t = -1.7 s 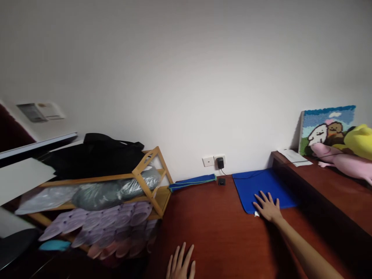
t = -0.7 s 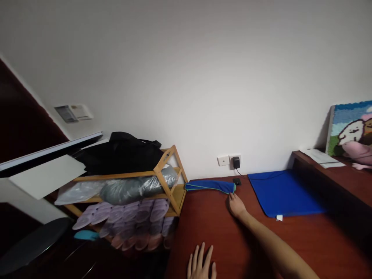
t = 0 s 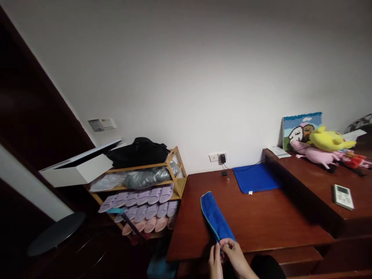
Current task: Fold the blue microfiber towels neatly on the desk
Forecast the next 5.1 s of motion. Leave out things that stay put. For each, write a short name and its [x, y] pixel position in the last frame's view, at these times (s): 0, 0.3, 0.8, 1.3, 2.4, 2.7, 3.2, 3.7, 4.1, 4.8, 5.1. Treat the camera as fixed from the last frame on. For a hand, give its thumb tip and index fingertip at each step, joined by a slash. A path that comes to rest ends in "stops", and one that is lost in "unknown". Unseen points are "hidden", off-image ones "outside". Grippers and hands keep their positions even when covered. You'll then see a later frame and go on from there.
blue microfiber towel with green trim: [216, 219] [216, 238] [216, 263] outside [233, 216] [234, 220] [235, 224] [236, 220] [234, 216] [237, 216] [238, 215]
left hand: [217, 243]/[223, 246] [224, 252]/[226, 257] [133, 247]/[127, 249] [153, 238]/[150, 239] [186, 239]/[184, 241] [179, 245]/[181, 244] [179, 257]/[182, 254] [186, 241]/[188, 237] [201, 222]/[200, 213] [236, 198]/[235, 192] [242, 195]/[240, 187]
right hand: [219, 244]/[220, 245] [226, 258]/[225, 254] [318, 215]/[316, 206] [354, 229]/[352, 218] unknown

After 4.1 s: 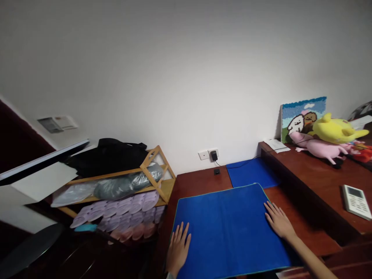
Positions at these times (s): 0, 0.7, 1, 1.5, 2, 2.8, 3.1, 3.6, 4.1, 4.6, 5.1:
left hand: [188, 234]/[188, 222] [228, 202]/[228, 194] [236, 198]/[233, 188] [187, 203]/[186, 196] [222, 202]/[221, 192] [187, 207]/[183, 200] [222, 211]/[220, 199] [183, 224]/[180, 213] [185, 222]/[181, 212] [205, 218]/[203, 206] [195, 231]/[190, 219]
right hand: [265, 212]/[263, 203] [254, 193]/[254, 184] [254, 193]/[255, 185] [254, 194]/[254, 185] [254, 194]/[255, 185] [254, 194]/[256, 185] [255, 193]/[255, 185] [255, 194]/[256, 185] [261, 203]/[260, 193] [264, 208]/[263, 198] [264, 208]/[264, 198]

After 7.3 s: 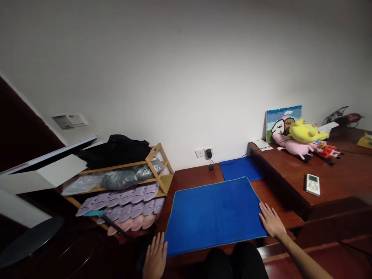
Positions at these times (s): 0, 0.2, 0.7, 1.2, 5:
blue microfiber towel with green trim: [214, 214] [215, 213] [213, 215] [212, 214] [180, 224]
left hand: [163, 245]/[162, 233] [170, 242]/[166, 229] [203, 245]/[207, 227] [157, 261]/[160, 236] [149, 245]/[150, 248]
right hand: [260, 214]/[259, 204] [260, 214]/[259, 204] [260, 214]/[258, 203] [259, 214]/[258, 204] [188, 179]/[187, 179]

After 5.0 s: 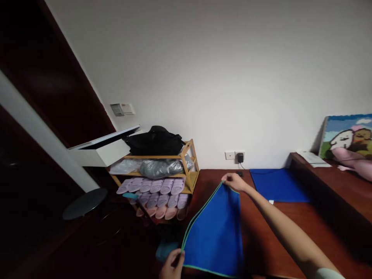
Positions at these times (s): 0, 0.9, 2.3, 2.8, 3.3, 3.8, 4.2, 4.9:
blue microfiber towel with green trim: [216, 232] [253, 254] [232, 233] [234, 234] [238, 233] [242, 233] [238, 228] [239, 225]
left hand: [185, 248]/[183, 249] [195, 242]/[186, 230] [199, 231]/[195, 233] [202, 252]/[195, 255] [214, 237]/[215, 243] [231, 202]/[230, 195] [224, 197]/[221, 190] [235, 197]/[233, 190]
right hand: [224, 182]/[223, 181] [311, 210]/[301, 201] [238, 203]/[235, 201] [261, 227]/[259, 215] [254, 208]/[252, 199] [250, 204]/[252, 196] [249, 202]/[251, 194] [249, 199]/[250, 192]

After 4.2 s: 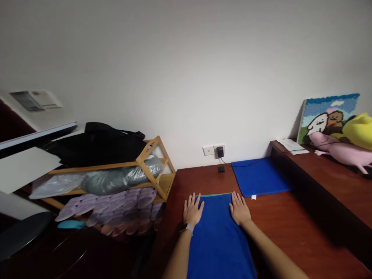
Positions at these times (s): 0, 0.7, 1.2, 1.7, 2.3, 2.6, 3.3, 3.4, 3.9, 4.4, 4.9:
blue microfiber towel with green trim: [219, 238] [220, 233] [216, 230] [219, 233] [216, 234] [210, 233] [213, 237] [216, 240] [214, 238] [213, 230] [210, 230]
left hand: [203, 203]/[199, 194] [215, 201]/[213, 192] [199, 197]/[196, 190] [220, 207]/[217, 197] [201, 208]/[198, 198] [230, 223]/[227, 210] [195, 232]/[191, 219] [201, 232]/[198, 218] [207, 243]/[202, 227] [211, 236]/[208, 220] [203, 260]/[199, 240]
right hand: [230, 204]/[232, 194] [229, 201]/[231, 191] [228, 199]/[229, 189] [228, 199]/[230, 189] [231, 213]/[232, 201] [232, 216]/[232, 204] [234, 235]/[236, 219] [235, 237]/[236, 221] [234, 237]/[237, 221] [234, 241]/[236, 224] [236, 248]/[237, 229]

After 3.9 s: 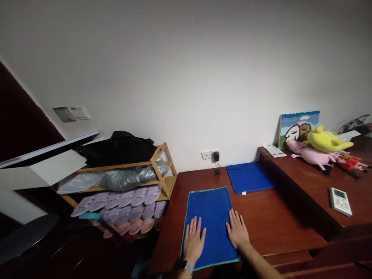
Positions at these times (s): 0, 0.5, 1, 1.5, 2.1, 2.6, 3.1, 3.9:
blue microfiber towel with green trim: [211, 225] [210, 218] [208, 219] [207, 220] [208, 219] [209, 223] [209, 232] [209, 244]
left hand: [205, 229]/[201, 217] [208, 223]/[206, 211] [202, 241]/[198, 227] [218, 242]/[216, 226] [196, 258]/[195, 240] [183, 269]/[184, 253] unknown
right hand: [227, 223]/[230, 211] [227, 226]/[229, 214] [228, 230]/[229, 217] [231, 246]/[230, 231] [230, 245]/[230, 230] [235, 255]/[231, 238] [246, 264]/[237, 259] [241, 194]/[234, 192]

